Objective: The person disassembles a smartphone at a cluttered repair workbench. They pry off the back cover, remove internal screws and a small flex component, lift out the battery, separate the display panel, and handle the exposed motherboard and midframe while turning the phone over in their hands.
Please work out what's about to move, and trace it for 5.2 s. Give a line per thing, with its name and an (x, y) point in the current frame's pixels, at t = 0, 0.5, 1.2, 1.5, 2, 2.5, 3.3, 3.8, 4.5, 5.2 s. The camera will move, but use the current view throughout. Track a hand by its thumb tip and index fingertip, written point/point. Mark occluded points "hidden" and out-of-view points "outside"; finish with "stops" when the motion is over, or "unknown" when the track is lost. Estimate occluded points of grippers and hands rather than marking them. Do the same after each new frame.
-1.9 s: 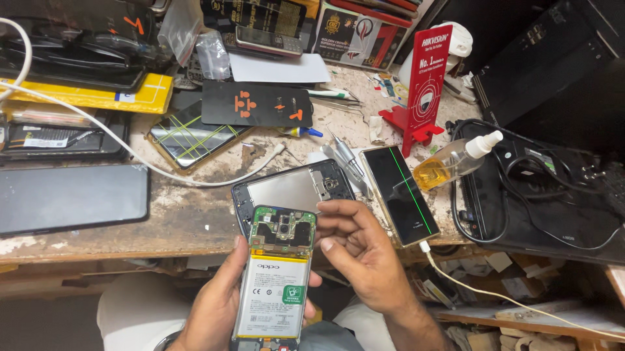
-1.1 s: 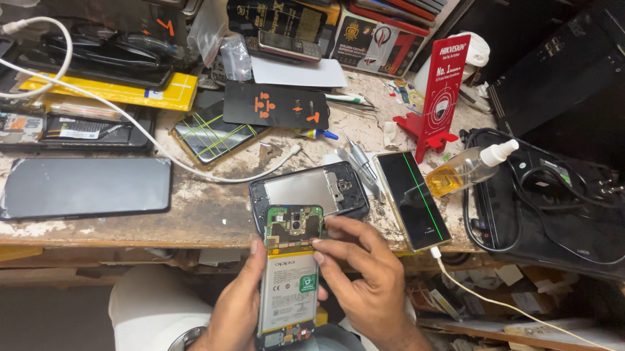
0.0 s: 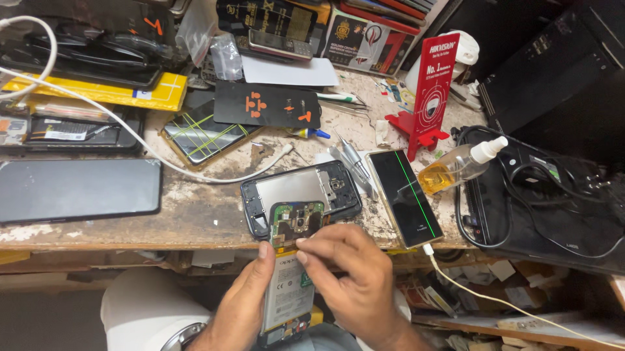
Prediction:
black Oppo smartphone with exposed battery and motherboard: (291, 273) (290, 257) (274, 234) (260, 218) (250, 209) (244, 203) (279, 242) (286, 251) (281, 255) (289, 255)
left hand: (262, 247)/(310, 251) (253, 229)/(308, 236) (224, 200)/(295, 201) (196, 193)/(282, 184) (183, 192)/(273, 176) (181, 193)/(273, 173) (224, 228)/(293, 213) (237, 237)/(300, 226) (226, 215)/(309, 224) (248, 228)/(299, 224)
right hand: (303, 257)/(303, 243) (308, 245)/(313, 237) (328, 262)/(327, 252) (316, 273)/(316, 260) (322, 268)/(317, 246) (319, 259)/(312, 236) (310, 224)/(312, 206) (312, 223)/(318, 219) (322, 227)/(319, 213) (293, 241)/(289, 223)

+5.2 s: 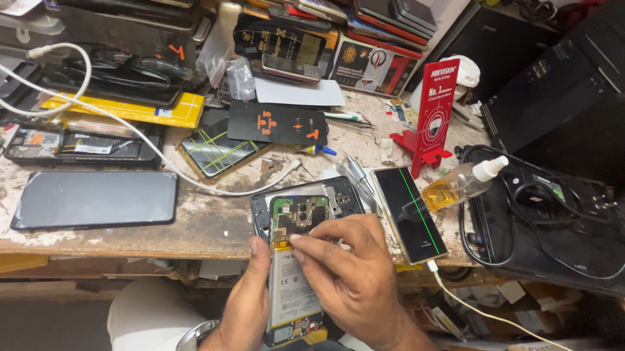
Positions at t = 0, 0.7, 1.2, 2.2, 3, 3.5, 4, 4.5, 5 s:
black Oppo smartphone with exposed battery and motherboard: (295, 270) (299, 282) (302, 284) stops
left hand: (256, 242)/(306, 239) (268, 246)/(323, 269) (271, 248)/(319, 260) (275, 253)/(313, 257) (274, 251)/(323, 263) (272, 250)/(327, 279) (275, 250)/(326, 278) (268, 249)/(327, 266) (268, 254)/(326, 270)
right hand: (300, 255)/(297, 237) (310, 261)/(314, 251) (309, 269)/(309, 254) (307, 280)/(303, 261) (317, 266)/(349, 224) (313, 256)/(316, 214) (321, 256)/(329, 208) (338, 256)/(330, 225) (338, 256)/(330, 216)

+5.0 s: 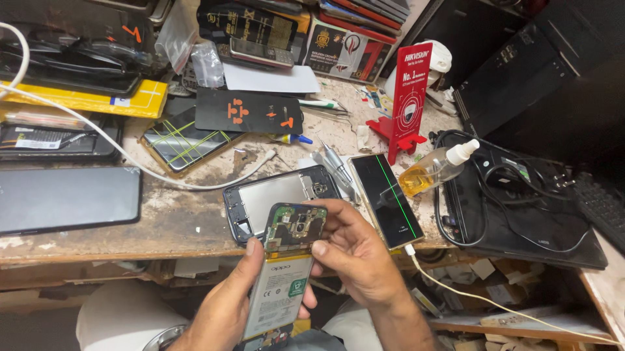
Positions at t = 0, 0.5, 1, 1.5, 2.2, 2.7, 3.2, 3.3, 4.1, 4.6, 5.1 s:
black Oppo smartphone with exposed battery and motherboard: (281, 277) (282, 274) (265, 245) (264, 252) (267, 255) (266, 240) (297, 231) (300, 231) stops
left hand: (245, 246)/(306, 259) (256, 251)/(301, 264) (268, 242)/(255, 194) (283, 282)/(256, 195) (282, 282)/(261, 199) (291, 273)/(250, 180) (317, 267)/(270, 167) (317, 267)/(271, 168) stops
right hand: (317, 244)/(308, 205) (307, 241)/(306, 205) (292, 254)/(286, 220) (297, 259)/(289, 247) (295, 259)/(292, 263) (302, 250)/(300, 256) (323, 241)/(325, 246) (324, 243)/(326, 246) (324, 246)/(330, 250) stops

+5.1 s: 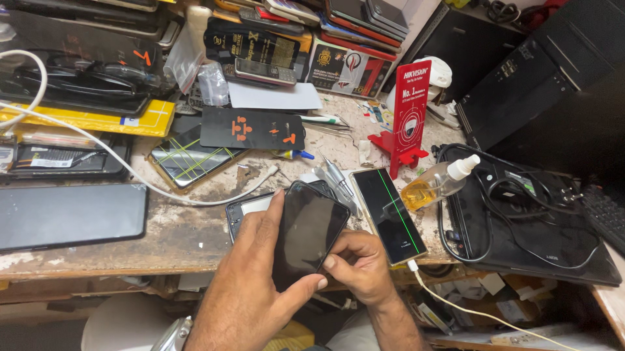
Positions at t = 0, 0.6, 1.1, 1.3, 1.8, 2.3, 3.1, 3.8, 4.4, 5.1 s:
black Oppo smartphone with exposed battery and motherboard: (303, 248) (302, 247) (303, 247) (303, 247) (303, 246) (303, 246) (283, 252) (225, 276) (228, 262) (239, 283)
left hand: (317, 283)/(276, 184) (317, 281)/(274, 184) (316, 283)/(275, 187) (320, 280)/(275, 186) (317, 280)/(276, 183) (316, 280)/(275, 184) (301, 287)/(253, 186) (182, 292)/(256, 214) (186, 245)/(272, 232) (206, 257)/(281, 247)
right hand: (327, 259)/(332, 265) (326, 260)/(330, 263) (327, 258)/(330, 264) (327, 259)/(331, 264) (326, 258)/(331, 263) (326, 259)/(329, 263) (332, 271)/(307, 217) (278, 286)/(272, 240) (250, 288)/(252, 233) (245, 286)/(240, 246)

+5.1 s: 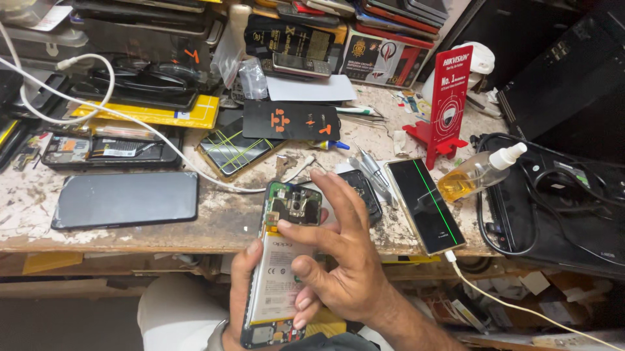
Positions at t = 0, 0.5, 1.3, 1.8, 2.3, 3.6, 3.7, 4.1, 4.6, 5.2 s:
black Oppo smartphone with exposed battery and motherboard: (281, 265) (285, 268) (289, 271) (281, 263) (284, 262) (299, 261) (300, 260) (299, 255) (318, 246) (318, 243)
left hand: (252, 239)/(320, 234) (250, 238)/(331, 235) (255, 255)/(328, 246) (242, 242)/(327, 238) (242, 242)/(331, 226) (325, 292)/(287, 196) (326, 293)/(283, 195) (328, 295)/(279, 195) (346, 292)/(284, 188) (350, 290)/(283, 187)
right hand: (291, 265)/(285, 229) (303, 264)/(292, 230) (301, 286)/(307, 236) (306, 273)/(319, 226) (317, 292)/(335, 246) (332, 274)/(333, 277) (331, 274)/(333, 277) (331, 273)/(334, 278) (354, 264)/(357, 272) (352, 261)/(355, 269)

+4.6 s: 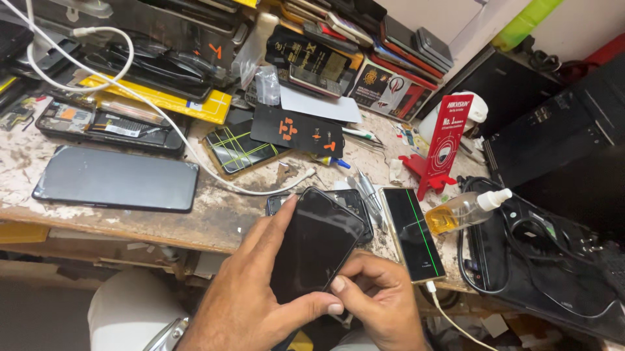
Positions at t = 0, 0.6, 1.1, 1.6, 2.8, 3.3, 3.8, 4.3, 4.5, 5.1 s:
left hand: (331, 307)/(285, 196) (336, 305)/(284, 195) (332, 305)/(285, 192) (330, 306)/(283, 195) (331, 308)/(283, 194) (329, 305)/(284, 192) (328, 304)/(284, 197) (326, 304)/(283, 193) (322, 306)/(280, 194) (325, 290)/(284, 198)
right hand: (339, 281)/(340, 290) (337, 279)/(339, 287) (337, 278)/(337, 286) (334, 279)/(336, 287) (334, 280)/(336, 287) (332, 280)/(334, 289) (331, 280)/(334, 289) (328, 280)/(331, 289) (326, 280)/(327, 289) (338, 273)/(328, 275)

